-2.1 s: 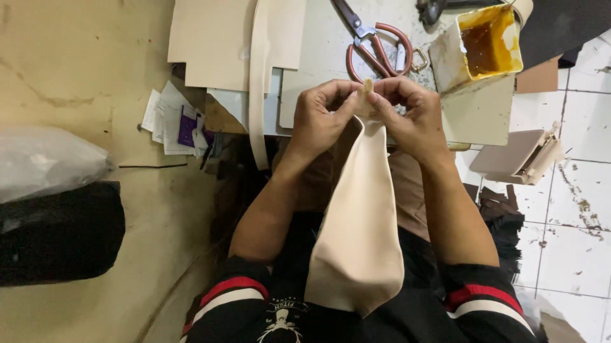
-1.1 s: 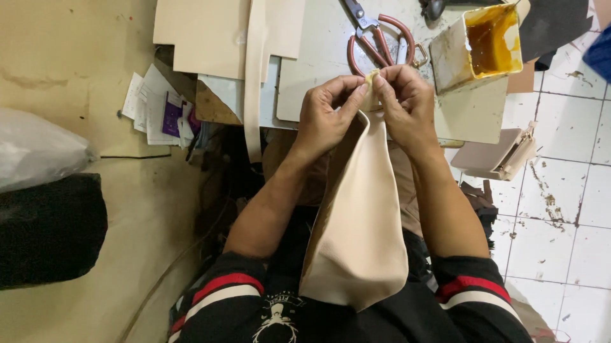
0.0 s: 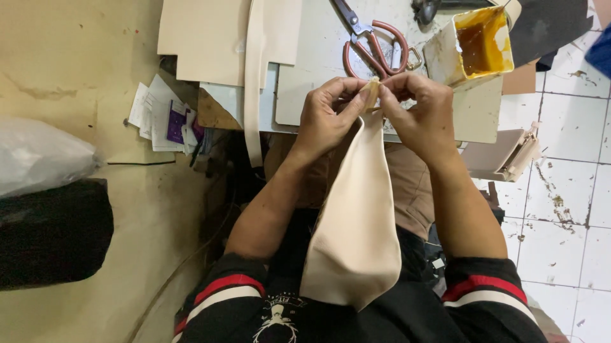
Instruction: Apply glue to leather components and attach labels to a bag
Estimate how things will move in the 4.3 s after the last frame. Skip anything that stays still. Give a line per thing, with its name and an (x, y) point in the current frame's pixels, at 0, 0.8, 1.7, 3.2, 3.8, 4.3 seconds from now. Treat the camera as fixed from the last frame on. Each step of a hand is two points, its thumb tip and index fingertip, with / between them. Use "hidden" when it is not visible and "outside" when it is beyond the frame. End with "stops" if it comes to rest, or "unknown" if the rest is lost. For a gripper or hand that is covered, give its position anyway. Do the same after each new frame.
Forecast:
beige leather bag: (355, 210) (356, 209) (354, 214) (347, 211) (335, 212) (315, 208)
left hand: (370, 93)/(372, 86) (371, 99)/(375, 91) (376, 102)/(377, 96) (369, 100)/(370, 93) (361, 99)/(360, 92) (324, 82)/(323, 77)
right hand: (380, 88)/(378, 89) (388, 92)/(388, 80) (378, 96)/(380, 93) (381, 92)/(376, 87) (379, 79)/(376, 77) (328, 83)/(331, 76)

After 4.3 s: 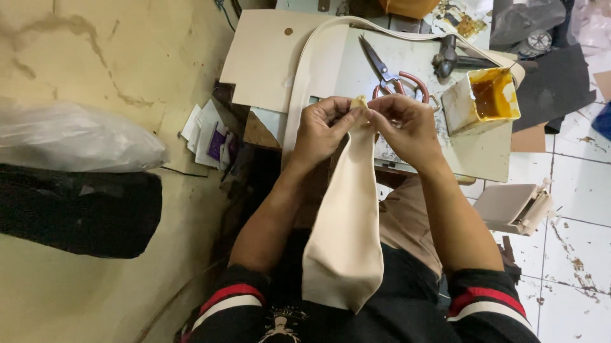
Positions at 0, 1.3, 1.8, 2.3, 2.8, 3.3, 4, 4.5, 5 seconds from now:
beige leather bag: (345, 217) (332, 208) (354, 213) (352, 217) (367, 181) (402, 190) (400, 220) (426, 228) (428, 230)
white glue applicator stick: hidden hidden hidden (420, 91) (523, 83) (501, 89) (536, 148) (472, 175) (455, 172)
left hand: (365, 109)/(363, 106) (344, 92)/(346, 89) (367, 109)/(364, 103) (363, 108)/(362, 102) (369, 119)/(368, 112) (408, 155)/(417, 152) (427, 173)/(430, 173) (418, 184)/(427, 180) (428, 177)/(439, 184)
right hand: (366, 111)/(369, 106) (445, 97)/(440, 99) (413, 102)/(411, 94) (412, 114)/(417, 103) (527, 83)/(523, 76) (502, 87)/(498, 84) (555, 143)/(545, 121) (494, 167)/(485, 150) (476, 160)/(466, 150)

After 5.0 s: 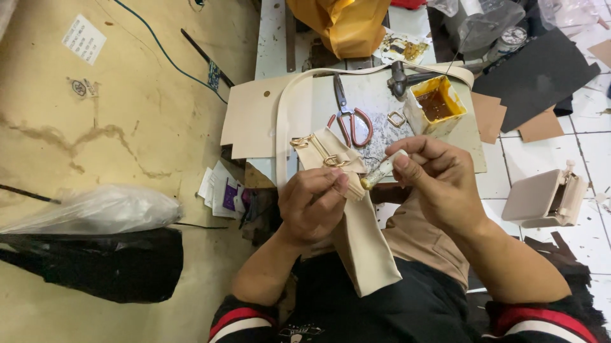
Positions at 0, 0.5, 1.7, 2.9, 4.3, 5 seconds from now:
beige leather bag: (355, 217) (353, 217) (365, 213) (369, 214) (370, 203) (374, 204)
white glue applicator stick: (384, 170) (403, 165) (384, 179) (385, 182) (440, 99) (413, 152)
left hand: (347, 177)/(352, 179) (356, 178)/(358, 173) (360, 169)/(360, 159) (368, 163)/(371, 157) (367, 174)/(370, 171) (371, 174)/(373, 171)
right hand: (396, 156)/(391, 150) (413, 161)/(416, 144) (400, 187)/(403, 175) (407, 202)/(396, 186) (444, 95)/(444, 100) (421, 144)/(415, 132)

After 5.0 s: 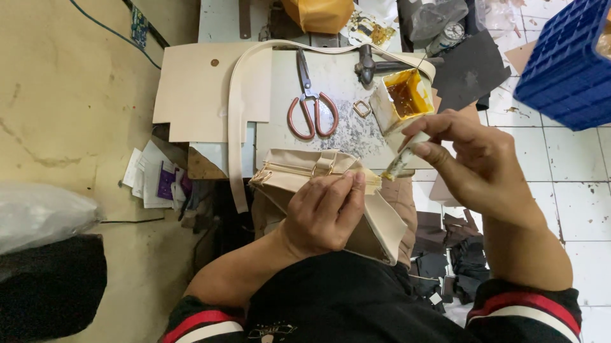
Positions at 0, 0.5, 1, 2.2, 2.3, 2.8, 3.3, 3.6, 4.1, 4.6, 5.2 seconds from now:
beige leather bag: (363, 214) (360, 217) (358, 216) (359, 217) (359, 217) (359, 216) (358, 217) (355, 215) (325, 197) (312, 194) (267, 146)
white glue applicator stick: (405, 156) (388, 152) (388, 165) (383, 178) (382, 182) (412, 176) (394, 165) (484, 155) (396, 158) (389, 153) (329, 62)
left hand: (360, 180)/(363, 177) (361, 176)/(362, 175) (363, 167)/(364, 169) (366, 162)/(368, 156) (367, 160)/(366, 156) (363, 164)/(363, 155) (361, 163)/(362, 154) (354, 164)/(356, 155) (329, 156)/(321, 146) (294, 185)/(278, 175) (221, 88)/(202, 112)
right hand: (414, 149)/(408, 135) (394, 141)/(385, 131) (397, 160)/(393, 144) (405, 201)/(390, 182) (397, 201)/(388, 185) (434, 189)/(429, 180) (419, 191)/(400, 170) (511, 159)/(519, 157) (418, 159)/(408, 153) (411, 151)/(399, 142) (348, 57)/(343, 58)

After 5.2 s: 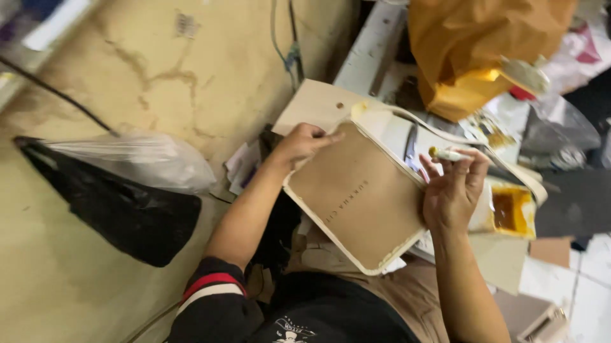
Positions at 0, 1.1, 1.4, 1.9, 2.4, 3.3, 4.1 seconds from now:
beige leather bag: (357, 195) (352, 180) stops
white glue applicator stick: (449, 155) (416, 131) (414, 133) (439, 147) (480, 204) (461, 201) (459, 201)
small beige leather label: hidden hidden hidden (373, 37) (439, 206) (444, 200) (442, 200)
left hand: (345, 135)/(321, 147) outside outside (365, 46)/(367, 38) (430, 213)/(430, 203) (448, 205)/(451, 205) (441, 203)/(444, 199)
right hand: (470, 159)/(463, 156) (433, 129)/(422, 129) (430, 132)/(422, 131) (459, 146)/(447, 143) (493, 202)/(497, 196) (475, 218)/(460, 209) (473, 209)/(461, 205)

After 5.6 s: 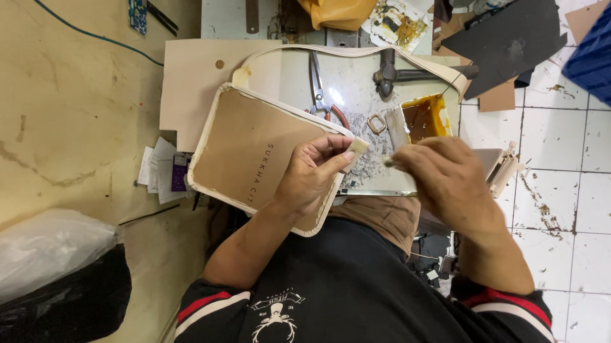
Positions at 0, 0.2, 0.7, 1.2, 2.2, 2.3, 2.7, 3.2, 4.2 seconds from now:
white glue applicator stick: (391, 162) (448, 149) (430, 124) (436, 154) (391, 158) (394, 154) (396, 157) (395, 168) (374, 174)
small beige leather label: (356, 151) (358, 150) (369, 149) (370, 145) (370, 147) (370, 147) (370, 148) (371, 149) (362, 154)
left hand: (354, 156)/(358, 143) (355, 153)/(357, 141) (366, 152)/(361, 150) (366, 155)/(356, 150) (367, 153)/(361, 152) (367, 153)/(362, 152) (369, 155)/(364, 153) (367, 155)/(361, 153) (360, 161)/(354, 158)
right hand: (397, 169)/(396, 155) (460, 147)/(457, 143) (431, 119)/(428, 114) (448, 149)/(444, 138) (403, 160)/(398, 155) (408, 157)/(403, 153) (410, 160)/(404, 157) (405, 176)/(399, 173) (391, 185)/(380, 178)

